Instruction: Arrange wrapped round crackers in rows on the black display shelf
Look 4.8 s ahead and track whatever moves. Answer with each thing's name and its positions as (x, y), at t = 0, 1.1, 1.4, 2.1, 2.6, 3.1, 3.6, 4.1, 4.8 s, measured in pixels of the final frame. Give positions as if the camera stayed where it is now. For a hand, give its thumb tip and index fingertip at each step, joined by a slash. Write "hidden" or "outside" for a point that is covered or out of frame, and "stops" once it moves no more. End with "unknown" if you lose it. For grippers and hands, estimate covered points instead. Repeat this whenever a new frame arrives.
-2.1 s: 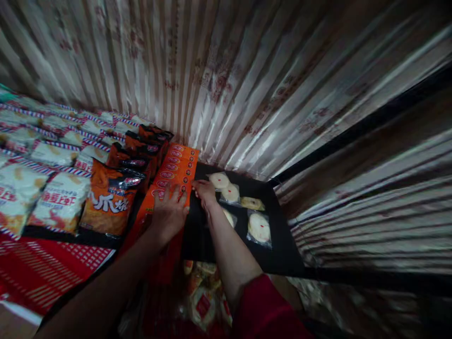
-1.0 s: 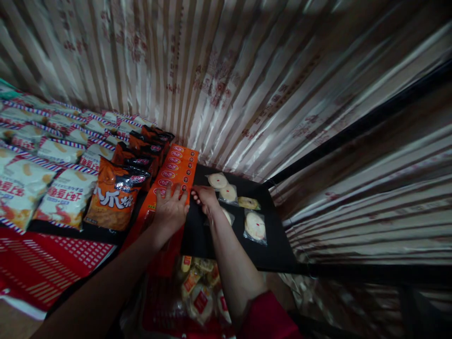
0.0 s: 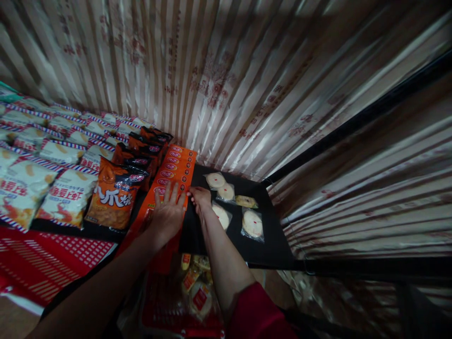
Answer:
left hand: (183, 206)/(184, 192) (179, 217)/(178, 199) (178, 214)/(182, 198) (179, 214)/(182, 199) (178, 215)/(181, 199) (178, 215)/(181, 197) (176, 211)/(176, 196) (175, 211)/(173, 196) (176, 205)/(174, 190)
right hand: (189, 188)/(188, 189) (190, 188)/(188, 190) (190, 188)/(188, 190) (197, 189)/(194, 187) (191, 207)/(186, 199) (190, 208)/(187, 198) (190, 211)/(183, 197) (197, 203)/(199, 195) (204, 200)/(197, 195)

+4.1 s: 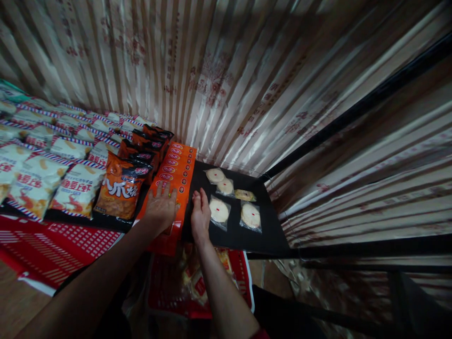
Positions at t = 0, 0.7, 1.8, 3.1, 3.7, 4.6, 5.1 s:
left hand: (177, 203)/(174, 190) (178, 197)/(175, 184) (178, 197)/(175, 184) (178, 198)/(175, 184) (179, 197)/(173, 182) (185, 180)/(183, 168) (183, 180)/(180, 169)
right hand: (197, 196)/(199, 189) (204, 192)/(198, 189) (202, 190)/(198, 186) (209, 188)/(204, 183) (203, 194)/(199, 187) (206, 172)/(204, 169) (204, 164)/(203, 162)

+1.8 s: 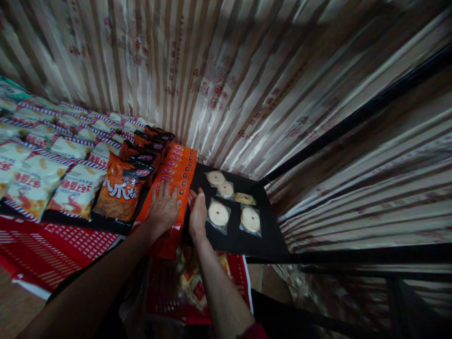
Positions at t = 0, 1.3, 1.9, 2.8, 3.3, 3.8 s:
left hand: (179, 199)/(176, 185) (179, 200)/(176, 186) (180, 199)/(174, 184) (186, 182)/(184, 170) stops
right hand: (203, 193)/(199, 188) (210, 191)/(205, 186) (204, 197)/(200, 190) (207, 174)/(205, 171) (205, 166)/(205, 164) (205, 165)/(205, 163)

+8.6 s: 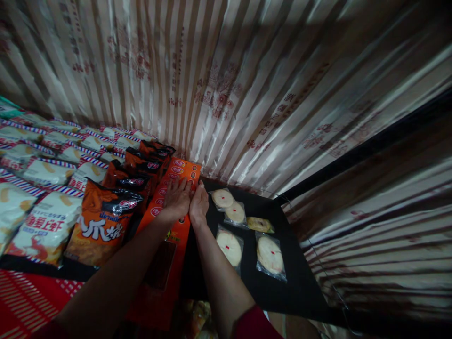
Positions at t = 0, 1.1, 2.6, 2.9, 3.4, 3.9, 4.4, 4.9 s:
left hand: (190, 193)/(190, 182) (182, 214)/(184, 198) (179, 207)/(176, 194) (180, 206)/(176, 193) (180, 200)/(178, 192) (183, 203)/(178, 188) stops
right hand: (203, 186)/(198, 182) (206, 184)/(196, 183) (202, 181)/(199, 177) (198, 180)/(196, 179) (196, 181)/(197, 181) (197, 181)/(197, 180) (198, 180)/(200, 178) (199, 195)/(199, 186)

